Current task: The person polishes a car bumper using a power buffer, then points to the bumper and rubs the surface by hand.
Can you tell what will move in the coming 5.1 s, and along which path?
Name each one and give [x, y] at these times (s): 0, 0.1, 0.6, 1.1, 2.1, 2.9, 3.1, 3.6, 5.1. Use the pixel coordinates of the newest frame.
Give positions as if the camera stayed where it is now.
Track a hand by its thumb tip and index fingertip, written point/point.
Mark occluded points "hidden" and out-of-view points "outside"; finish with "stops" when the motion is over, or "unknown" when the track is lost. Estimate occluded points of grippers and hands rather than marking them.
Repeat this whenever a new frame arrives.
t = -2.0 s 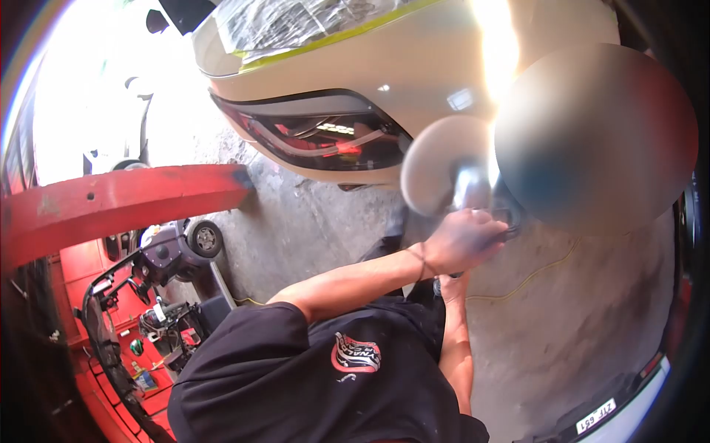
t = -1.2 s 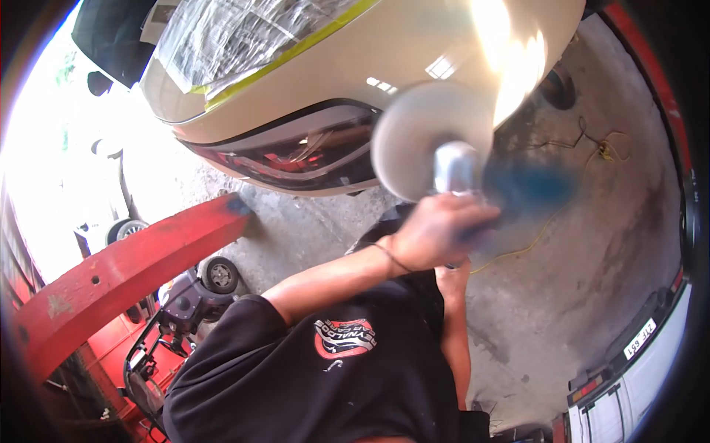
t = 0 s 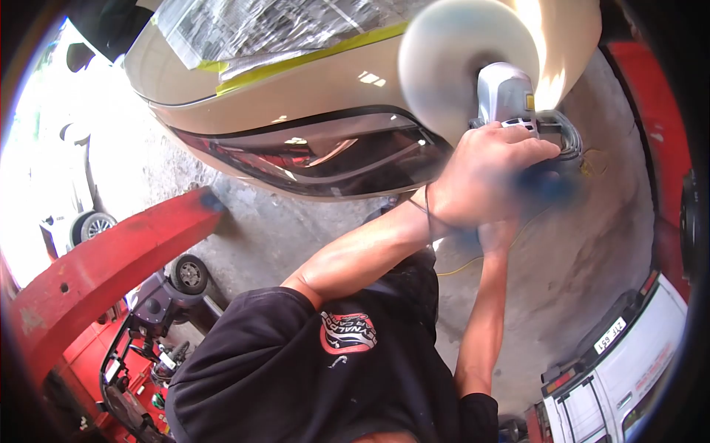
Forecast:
power buffer with white wool pad: [505, 109] [491, 105] [314, 164] [355, 137] [544, 89] [509, 203] [533, 199] [546, 127] [458, 214]
left hand: [545, 179]/[551, 153] [538, 180]/[544, 152] [325, 219]/[307, 188] [374, 148]/[353, 108] [607, 143]/[602, 128] [546, 249]/[547, 233] [560, 236]/[560, 222] [597, 141]/[590, 124] [478, 239]/[477, 236]
right hand: [476, 201]/[488, 189] [472, 200]/[483, 190] [397, 248]/[407, 225] [477, 244]/[485, 220] [516, 201]/[519, 199] [451, 266]/[454, 263] [467, 257]/[467, 261] [492, 204]/[490, 192] [414, 274]/[410, 268]

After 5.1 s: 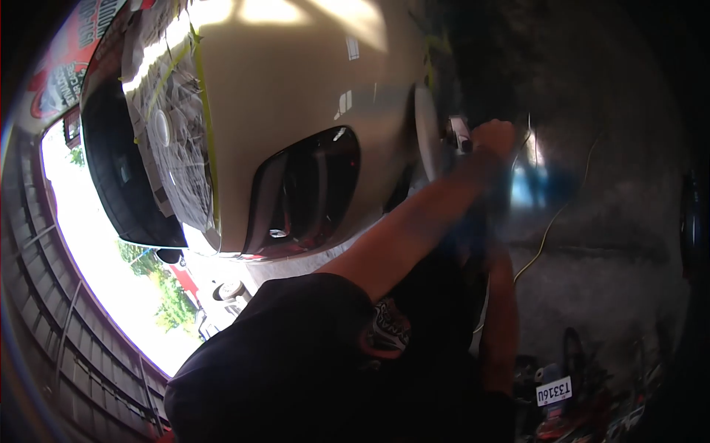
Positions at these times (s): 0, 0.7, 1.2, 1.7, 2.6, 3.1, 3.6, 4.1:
power buffer with white wool pad: [457, 144] [453, 67] [441, 39] [457, 108] [447, 107] [436, 198] [439, 179] [427, 196]
left hand: [504, 145]/[503, 142] [515, 71]/[507, 70] [516, 34]/[502, 35] [514, 97]/[507, 101] [512, 95]/[503, 88] [474, 203]/[471, 197] [488, 187]/[488, 181] [474, 223]/[475, 211]
right hand: [467, 240]/[463, 236] [483, 174]/[481, 177] [490, 160]/[491, 163] [477, 219]/[476, 223] [458, 210]/[458, 206] [425, 264]/[424, 261] [438, 256]/[439, 253] [428, 271]/[431, 267]

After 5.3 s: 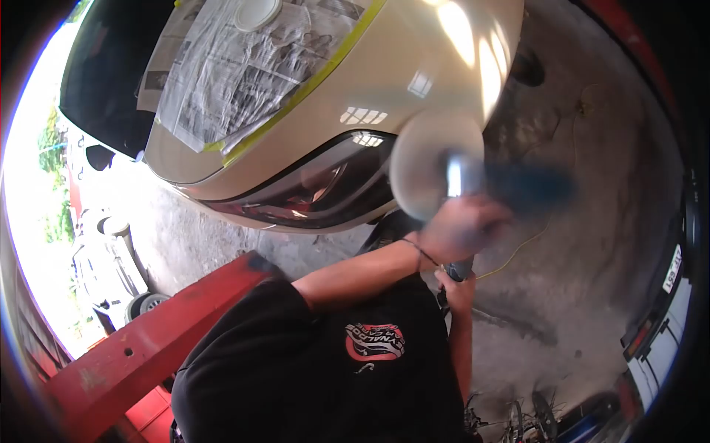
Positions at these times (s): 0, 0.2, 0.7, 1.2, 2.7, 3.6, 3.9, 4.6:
power buffer with white wool pad: [457, 188] [411, 171] [413, 184] [468, 190] [344, 309] [359, 349] [394, 351] [416, 341]
left hand: [498, 229]/[504, 216] [447, 210]/[457, 187] [446, 227]/[457, 204] [502, 230]/[512, 211] [367, 336]/[355, 325] [364, 333]/[364, 335] [395, 333]/[395, 336] [408, 325]/[412, 329]
right hand: [440, 272]/[444, 270] [424, 264]/[432, 253] [427, 262]/[436, 245] [444, 268]/[452, 261] [417, 320]/[409, 290] outside outside outside

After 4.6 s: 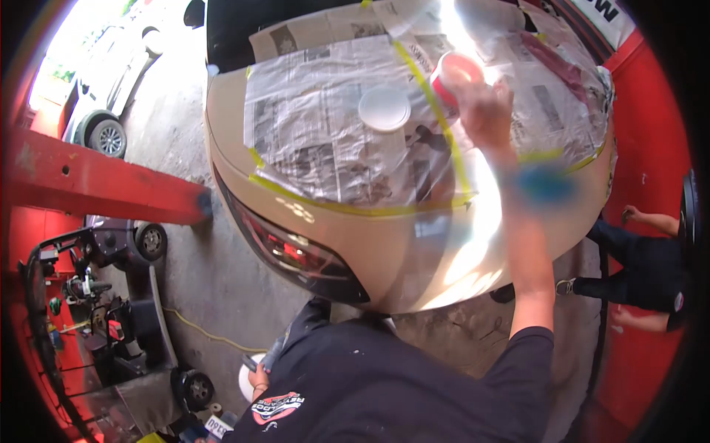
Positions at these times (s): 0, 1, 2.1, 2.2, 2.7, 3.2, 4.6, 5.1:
power buffer with white wool pad: [255, 374] [266, 379] [282, 415] [282, 415] [291, 405] [310, 401] [322, 394] [314, 396]
left hand: [260, 362]/[260, 365] [264, 378]/[264, 381] [291, 413]/[285, 413] [290, 412]/[284, 413] [298, 403]/[295, 403] [322, 399]/[320, 402] [348, 388]/[343, 387] [335, 387]/[331, 391]
right hand: [463, 98]/[455, 88] [338, 386]/[363, 361] outside/[382, 421] outside/[383, 420] [366, 428]/[386, 396] [391, 403]/[404, 364] [420, 402]/[437, 362] [408, 408]/[425, 370]

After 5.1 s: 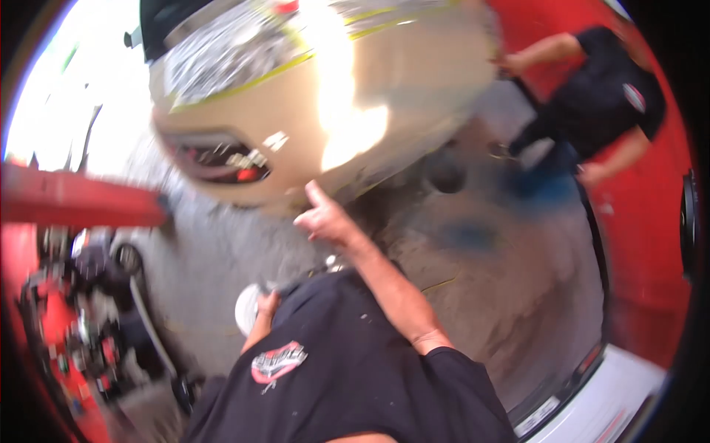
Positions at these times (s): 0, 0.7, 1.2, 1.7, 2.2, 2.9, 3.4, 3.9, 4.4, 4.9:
power buffer with white wool pad: [260, 306] [293, 323] [320, 355] [347, 352] [383, 320] [369, 325] [368, 330] [373, 334] [370, 330] [364, 334]
left hand: [277, 290]/[277, 298] [297, 314]/[298, 318] [322, 345]/[324, 350] [351, 340]/[354, 346] [395, 308]/[394, 314] [379, 311]/[381, 317] stops
right hand: [298, 220]/[314, 187] [471, 290]/[472, 275] [543, 358]/[552, 342] [518, 321]/[520, 308] [509, 274]/[509, 265] [488, 263]/[491, 254] [472, 242]/[473, 227] [383, 229]/[372, 210] [408, 247]/[397, 235] [363, 200]/[347, 184]

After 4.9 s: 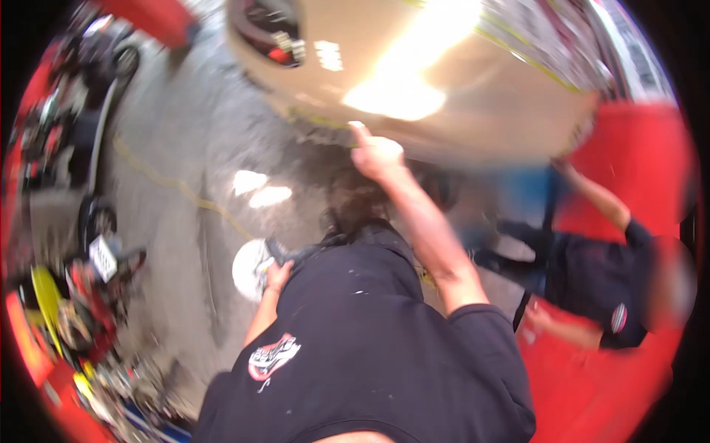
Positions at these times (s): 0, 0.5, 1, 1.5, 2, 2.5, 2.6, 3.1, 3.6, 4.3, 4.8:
power buffer with white wool pad: [266, 266] [275, 259] [377, 267] [398, 278] [400, 286] [397, 285] [395, 287] [379, 299] [413, 278] [470, 238] [463, 215]
left hand: [291, 260]/[286, 263] [303, 254]/[291, 260] [389, 266]/[378, 272] [405, 277]/[399, 285] [410, 283]/[400, 293] [407, 284]/[398, 293] [406, 286]/[396, 295] [390, 290]/[380, 299] [378, 282]/[374, 286] [469, 274]/[468, 262] [391, 331]/[391, 325]
right hand: [358, 152]/[356, 127] [442, 230]/[447, 212] [458, 303]/[463, 298] [461, 293]/[466, 288] [542, 186]/[549, 179] [556, 158]/[564, 158] [554, 157]/[563, 156] [537, 180]/[540, 167] [609, 167]/[607, 142] [473, 261]/[472, 259] [471, 239]/[469, 237]

